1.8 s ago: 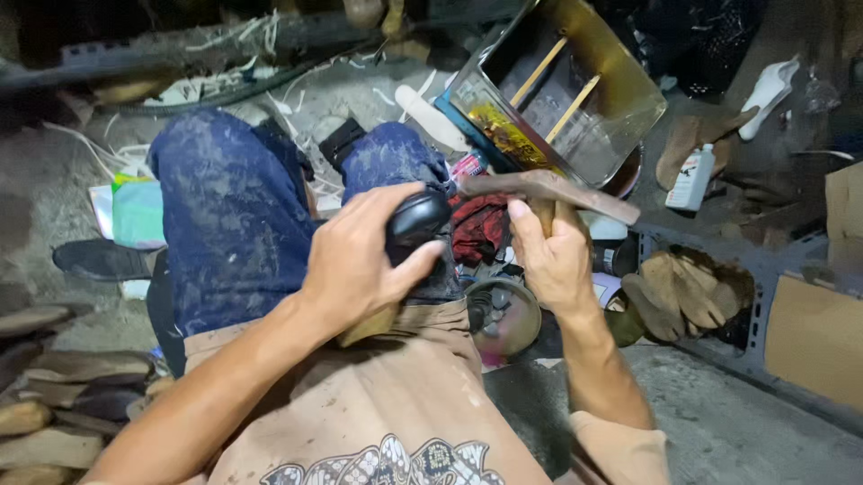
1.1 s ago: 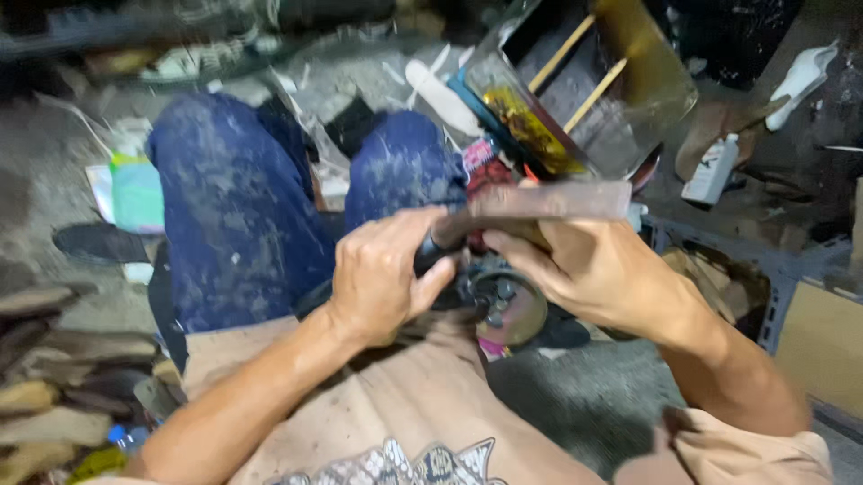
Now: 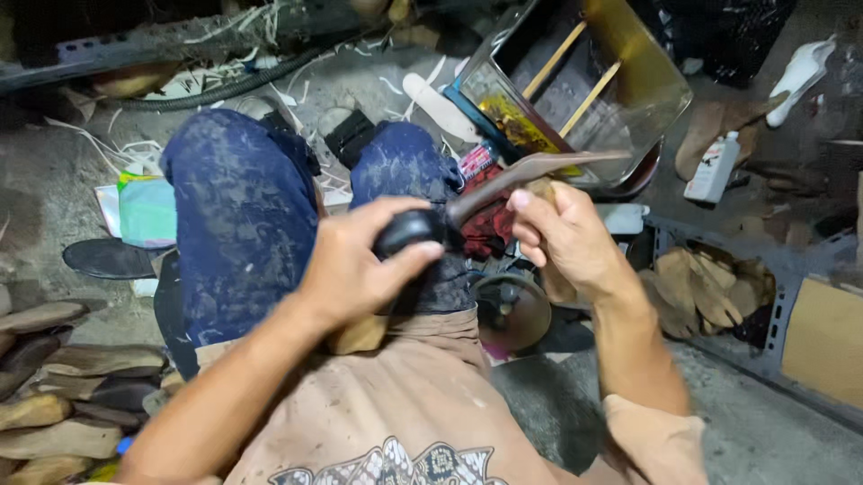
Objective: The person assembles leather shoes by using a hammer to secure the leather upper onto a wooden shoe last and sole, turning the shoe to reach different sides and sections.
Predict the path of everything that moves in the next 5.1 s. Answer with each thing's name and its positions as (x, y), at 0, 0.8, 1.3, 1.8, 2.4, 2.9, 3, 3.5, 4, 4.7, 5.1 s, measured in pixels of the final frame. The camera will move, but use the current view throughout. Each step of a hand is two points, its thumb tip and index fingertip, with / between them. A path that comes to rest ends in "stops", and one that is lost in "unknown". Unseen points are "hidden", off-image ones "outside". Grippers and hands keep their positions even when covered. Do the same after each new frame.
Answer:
black leather shoe on wooden last: (398, 256) (347, 270) (350, 269) (354, 268) (353, 273) (345, 266) (343, 265) (342, 268) (345, 252) (346, 229) (345, 224)
cobbler's hammer: (535, 175) (454, 109) (475, 119) (533, 143) (490, 226) (516, 186) (535, 170) (508, 164) (474, 234) (456, 176) (507, 168)
left hand: (436, 255)/(430, 212) (369, 199)/(387, 192) (367, 202)/(384, 196) (370, 198)/(384, 195) (357, 199)/(371, 198) (361, 314)/(320, 243) (362, 318)/(318, 243) (363, 318)/(318, 241) (353, 305)/(311, 235) (345, 262)/(314, 206) (343, 257)/(317, 205)
right hand: (513, 196)/(520, 225) (425, 150)/(449, 203) (446, 157)/(462, 213) (519, 173)/(495, 202) (466, 244)/(457, 257) (496, 205)/(472, 222) (492, 201)/(469, 215) (464, 190)/(450, 245) (442, 253)/(449, 255) (459, 191)/(451, 220) (479, 193)/(454, 249)

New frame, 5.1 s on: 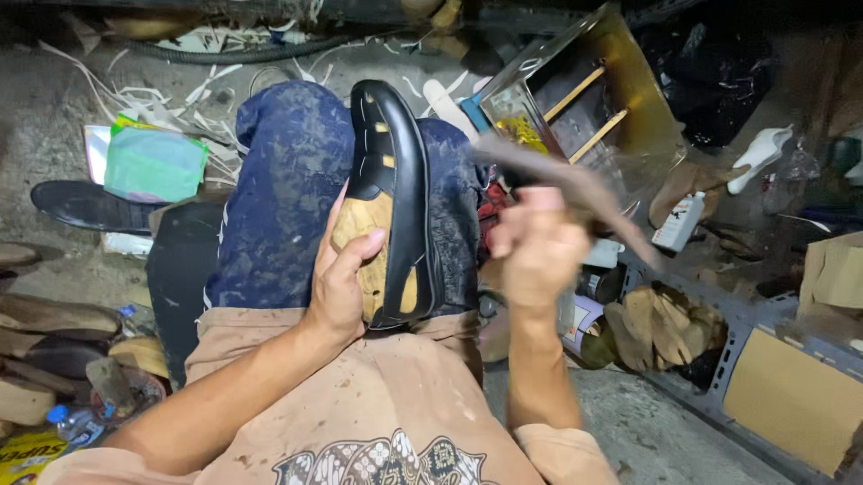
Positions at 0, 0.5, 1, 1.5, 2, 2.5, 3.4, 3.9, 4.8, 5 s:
black leather shoe on wooden last: (388, 209) (386, 201) (385, 200) (382, 197) (380, 198) (378, 204) (421, 238) (428, 235) (402, 258) (396, 246)
cobbler's hammer: (564, 182) (532, 201) (509, 217) (499, 241) (499, 262) (513, 298) (565, 285) (579, 275) (587, 208) (625, 160)
left hand: (383, 241)/(358, 186) (377, 233)/(356, 183) (380, 229)/(355, 179) (376, 222)/(346, 175) (369, 213)/(339, 176) (368, 197)/(370, 187) (415, 352)/(423, 309) (417, 272)/(419, 233) (408, 211)/(386, 156) (385, 197)/(366, 145)
right hand: (533, 200)/(495, 250) (513, 222)/(493, 267) (491, 233)/(485, 265) (484, 250)/(477, 283) (486, 270)/(478, 301) (571, 307)/(564, 299) (540, 292)/(518, 313) (539, 283)/(534, 265) (556, 219)/(534, 230) (582, 177)/(557, 202)

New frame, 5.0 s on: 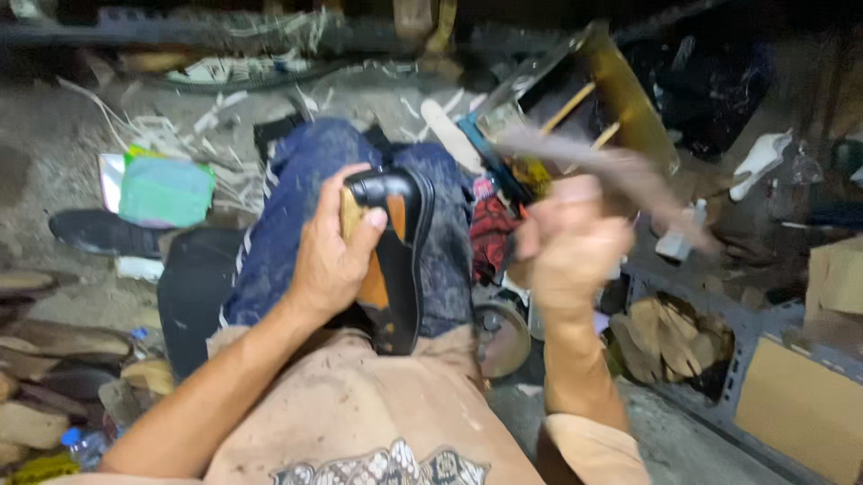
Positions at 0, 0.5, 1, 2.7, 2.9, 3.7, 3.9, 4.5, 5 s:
black leather shoe on wooden last: (391, 259) (382, 246) (381, 251) (370, 204) (369, 201) (354, 213) (351, 213) (365, 213) (341, 221)
cobbler's hammer: (607, 172) (599, 164) (539, 245) (578, 270) (564, 232) (489, 239) (424, 239) (603, 251) (561, 240)
left hand: (380, 212)/(363, 164) (375, 212)/(359, 164) (373, 206)/(358, 160) (319, 183)/(313, 165) (319, 184)/(316, 166) (322, 193)/(318, 176) (323, 194)/(320, 177) (321, 184)/(324, 172) (209, 193)/(310, 176)
right hand: (566, 189)/(544, 213) (488, 188)/(485, 221) (502, 248)/(480, 264) (535, 255)/(503, 296) (535, 244)/(533, 246) (446, 243)/(445, 254) (388, 232)/(403, 240) (565, 241)/(546, 256) (499, 239)/(484, 248)

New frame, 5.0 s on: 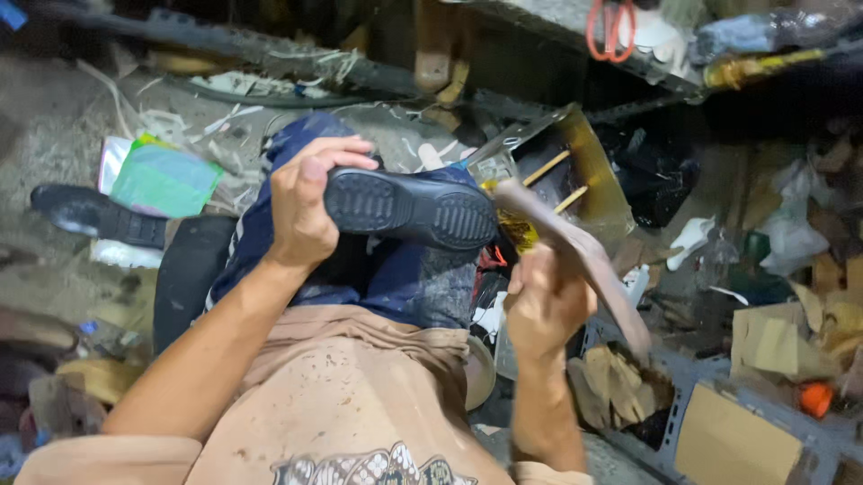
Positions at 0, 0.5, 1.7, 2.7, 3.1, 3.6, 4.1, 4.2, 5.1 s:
black leather shoe on wooden last: (409, 209) (404, 204) (409, 293) (403, 205) (399, 203) (399, 195) (403, 195) (405, 203) (408, 207)
cobbler's hammer: (573, 253) (457, 265) (656, 347) (505, 310) (503, 303) (499, 297) (496, 287) (499, 301) (489, 301)
left hand: (309, 167)/(375, 174) (299, 172)/(373, 177) (370, 320)/(386, 243) (411, 191)/(394, 205) (404, 195)/(387, 207) (409, 199)/(391, 207) (413, 218)/(399, 204) (415, 233)/(398, 209) (415, 242)/(406, 232)
right hand: (525, 246)/(504, 258) (445, 268)/(436, 307) (664, 350)/(611, 330) (469, 289)/(475, 267) (459, 290)/(464, 271) (455, 288)/(454, 270) (449, 289)/(446, 275) (453, 301)/(449, 282) (444, 289)/(448, 272)

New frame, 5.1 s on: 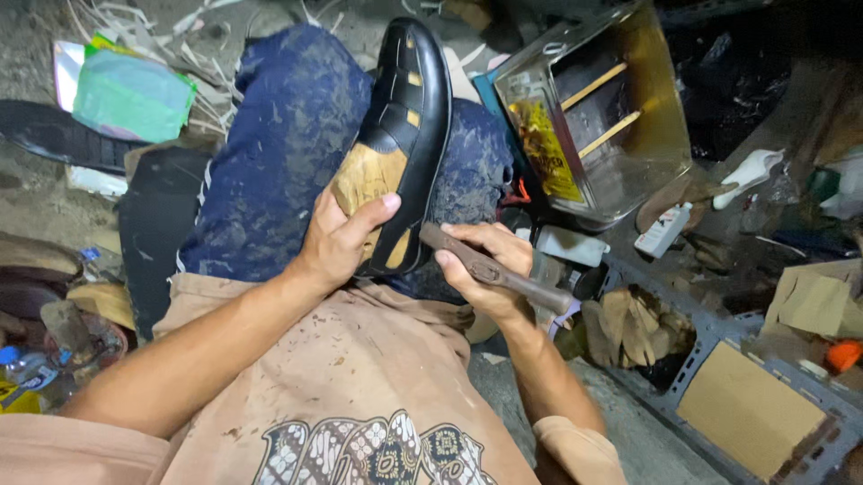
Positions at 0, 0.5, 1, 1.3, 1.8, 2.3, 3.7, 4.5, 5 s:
black leather shoe on wooden last: (395, 151) (392, 158) (380, 218) (381, 220) (382, 217) (384, 217) (390, 223) (390, 224) (417, 222)
cobbler's hammer: (494, 271) (504, 233) (482, 310) (484, 307) (491, 286) (498, 273) (527, 256) (525, 230) (474, 312)
loose black rubber sole: (61, 136) (61, 136) (61, 136) (61, 136) (61, 136) (61, 136) (61, 136) (61, 136) (21, 166)
left hand: (403, 199)/(393, 183) (391, 214)/(376, 171) (438, 216)/(383, 142) (434, 207)/(380, 139) (426, 199)/(378, 141) (428, 197)/(382, 141) (425, 202)/(378, 135) (418, 201)/(379, 138) (107, 179)/(108, 180)
right hand: (440, 255)/(445, 233) (449, 240)/(450, 229) (440, 299)/(448, 275) (430, 292)/(438, 272) (443, 274)/(445, 253) (436, 262)/(439, 245) (464, 243)/(469, 221) (458, 223)/(461, 209) (458, 334)/(461, 352)

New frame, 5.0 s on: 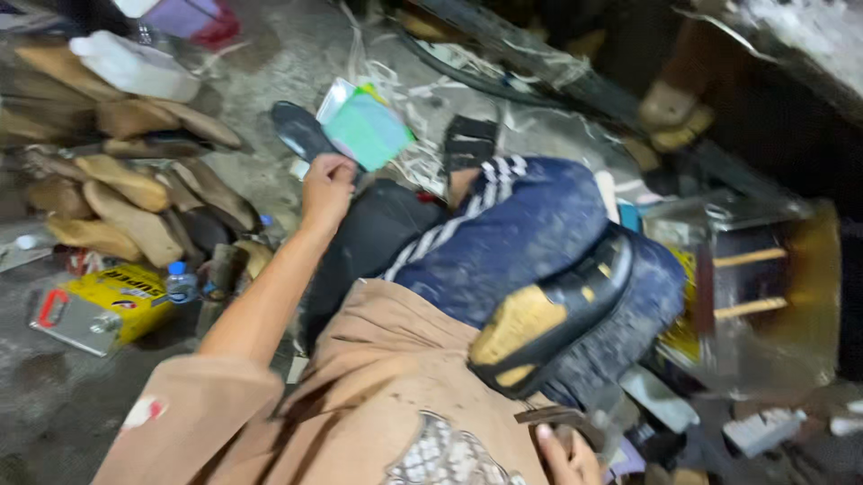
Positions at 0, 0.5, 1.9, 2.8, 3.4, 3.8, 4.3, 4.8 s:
black leather shoe on wooden last: (553, 313) (553, 313) (515, 304) (541, 311) (551, 313) (552, 314) (551, 314) (550, 325)
cobbler's hammer: (564, 420) outside outside (693, 443) (707, 391) (700, 396) (705, 383) (708, 389)
loose black rubber sole: (307, 139) (450, 119) (763, 285) stops
left hand: (354, 172)/(352, 172) (459, 142)/(437, 146) (610, 313)/(597, 236) (648, 315)/(618, 251) (652, 300)/(626, 238) (653, 298)/(633, 232) stops

